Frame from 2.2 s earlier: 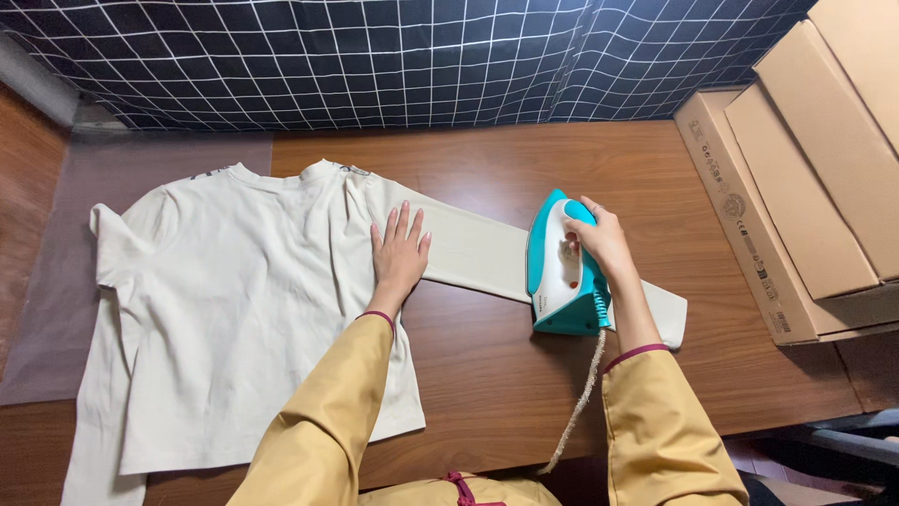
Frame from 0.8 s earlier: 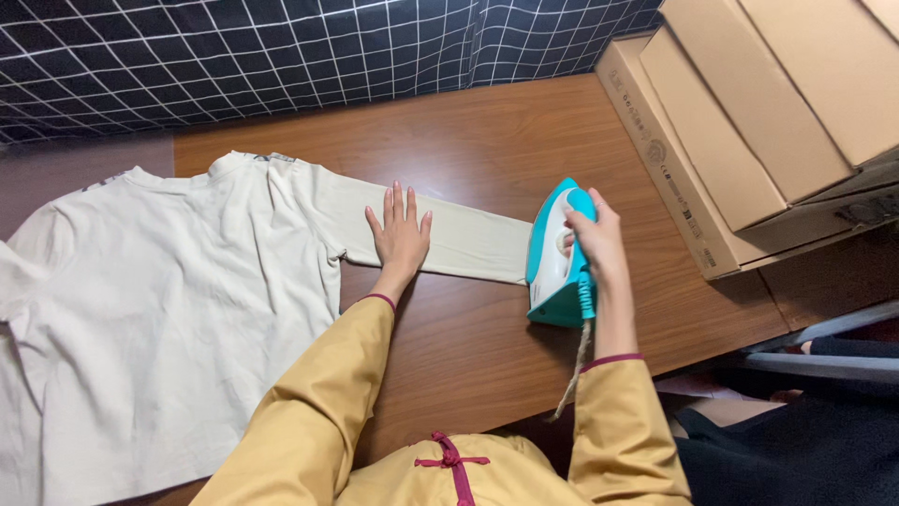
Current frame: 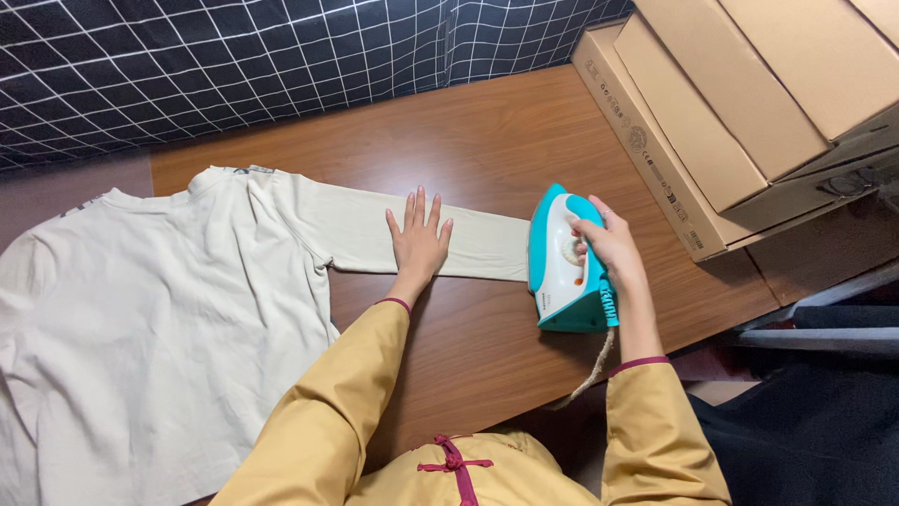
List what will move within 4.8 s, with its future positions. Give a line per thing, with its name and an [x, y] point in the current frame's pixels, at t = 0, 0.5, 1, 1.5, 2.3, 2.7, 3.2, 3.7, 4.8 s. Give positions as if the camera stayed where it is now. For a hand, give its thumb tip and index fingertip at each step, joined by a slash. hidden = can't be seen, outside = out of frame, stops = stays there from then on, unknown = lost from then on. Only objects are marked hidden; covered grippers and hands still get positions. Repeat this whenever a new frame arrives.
teal and white steam iron: [569, 261] [540, 258] [599, 274] [594, 265] [631, 277] [639, 269] [559, 262] [594, 270] [508, 251]
right hand: [575, 224]/[593, 199] [541, 223]/[560, 195] [612, 239]/[629, 215] [599, 236]/[622, 209] [645, 242]/[662, 219] [640, 238]/[666, 213] [560, 224]/[572, 200] [599, 241]/[612, 212] [501, 217]/[508, 189]

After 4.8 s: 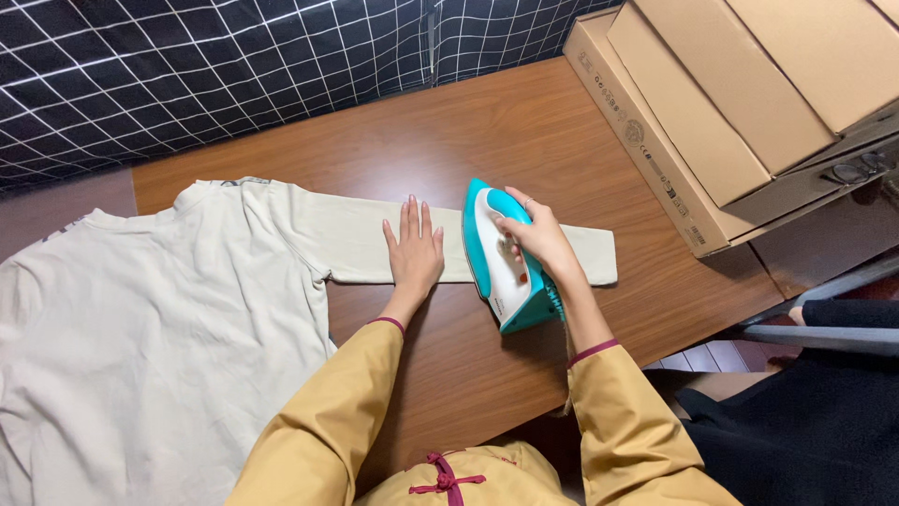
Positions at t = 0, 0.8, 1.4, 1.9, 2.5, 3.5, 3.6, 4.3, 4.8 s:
teal and white steam iron: [507, 257] [563, 222] [499, 251] [523, 250] [554, 251] [547, 251] [532, 249] [559, 236] [501, 248]
left hand: [441, 228]/[426, 206] [419, 218]/[407, 199] [389, 217]/[376, 200] [390, 217]/[377, 198] [390, 218]/[376, 198] [389, 216]/[374, 197] [388, 217]/[375, 197] [386, 217]/[372, 198] [380, 216]/[370, 197]
right hand: [498, 223]/[505, 193] [544, 192]/[554, 161] [473, 229]/[475, 219] [504, 227]/[504, 219] [535, 236]/[531, 223] [523, 226]/[523, 213] [505, 225]/[506, 211] [535, 213]/[535, 201] [471, 217]/[478, 210]

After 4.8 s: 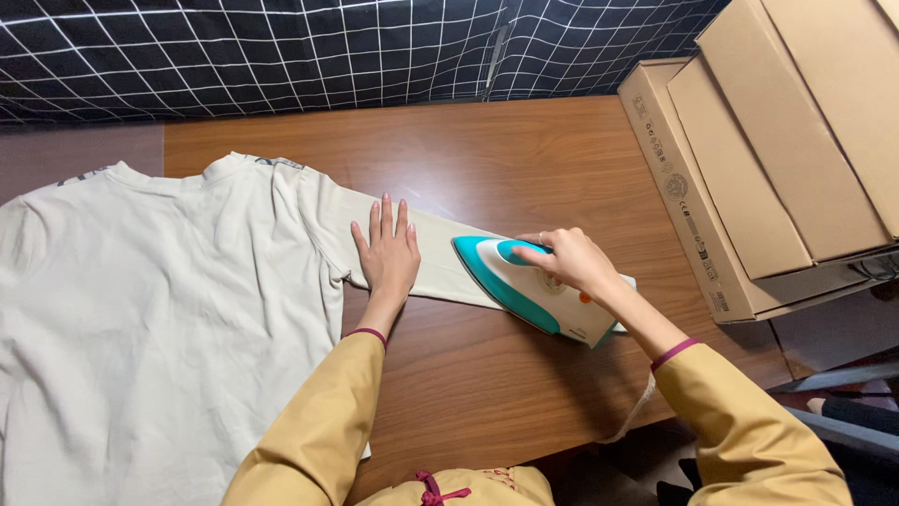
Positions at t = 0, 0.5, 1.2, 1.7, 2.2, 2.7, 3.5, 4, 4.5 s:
teal and white steam iron: [538, 288] [563, 281] [574, 302] [542, 284] [562, 290] [550, 278] [472, 264] [422, 262] [409, 239]
cream long-sleeved shirt: [176, 320] [176, 320] [176, 320] [176, 320] [176, 320] [225, 353] [214, 343] stops
left hand: [412, 226]/[404, 203] [411, 226]/[404, 202] [411, 226]/[403, 202] [412, 226]/[403, 203] [415, 228]/[403, 205] [469, 237]/[471, 218] [336, 233]/[317, 210] [331, 233]/[309, 209] [328, 234]/[304, 212]
right hand: [515, 252]/[520, 243] [548, 253]/[550, 240] [558, 259]/[559, 251] [522, 245]/[527, 234] [549, 235]/[563, 234] [541, 244]/[548, 213] [448, 217]/[457, 198] [388, 214]/[393, 193] [380, 188]/[386, 171]

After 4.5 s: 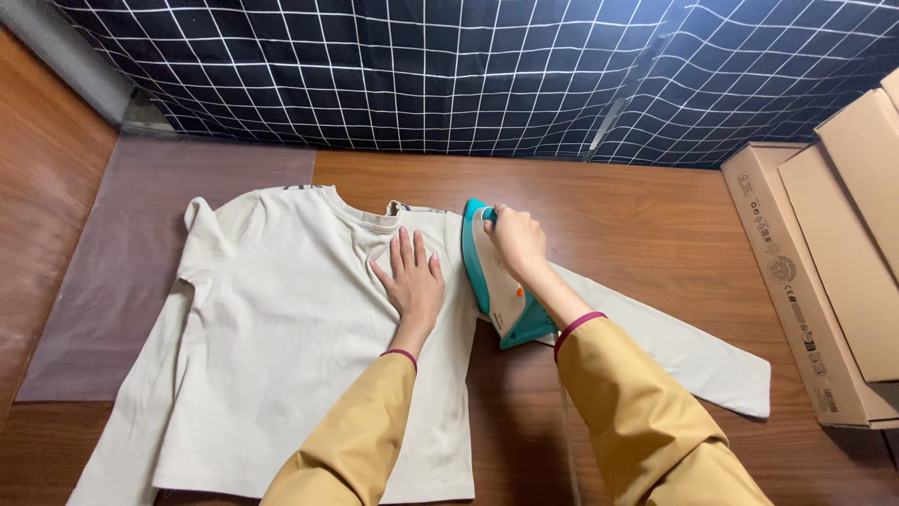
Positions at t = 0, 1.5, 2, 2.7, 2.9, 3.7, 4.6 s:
teal and white steam iron: [501, 275] [644, 211] stops
cream long-sleeved shirt: [332, 340] [332, 340] [332, 340] [332, 340] [332, 340] [308, 320] [335, 326]
left hand: [434, 258]/[417, 236] [430, 240]/[417, 219] [372, 254]/[373, 241] [304, 262]/[296, 239] [306, 258]/[292, 234] [187, 221]/[173, 210] [134, 224]/[135, 228]
right hand: [490, 225]/[496, 211] [663, 236]/[692, 223] [624, 266]/[683, 263] [391, 263]/[401, 240] [416, 252]/[432, 229] [369, 239]/[383, 217] [269, 279]/[289, 258]

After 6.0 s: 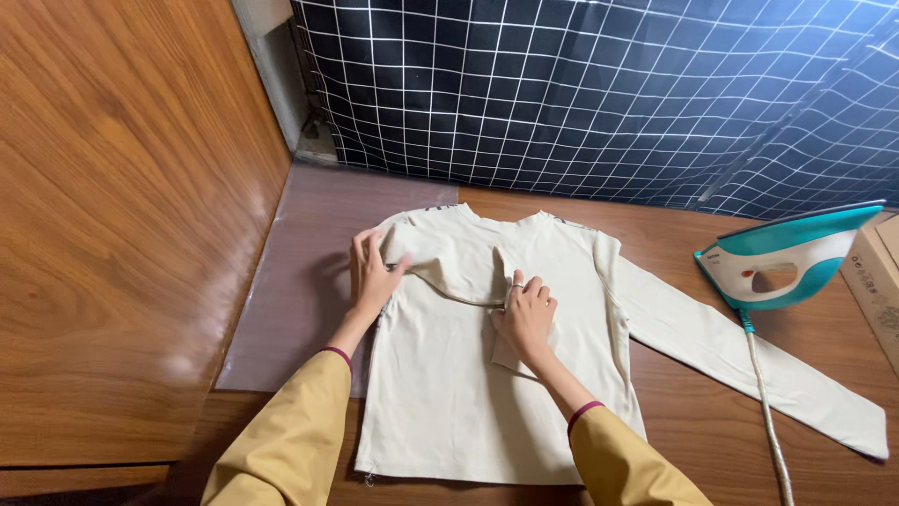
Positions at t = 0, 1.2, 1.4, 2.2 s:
left hand: [408, 257]/[383, 238] [401, 288]/[414, 266] [405, 261]/[418, 239] [404, 238]/[401, 228]
right hand: [499, 316]/[518, 274] [574, 305]/[580, 277] [610, 267]/[614, 245] [643, 267]/[652, 268]

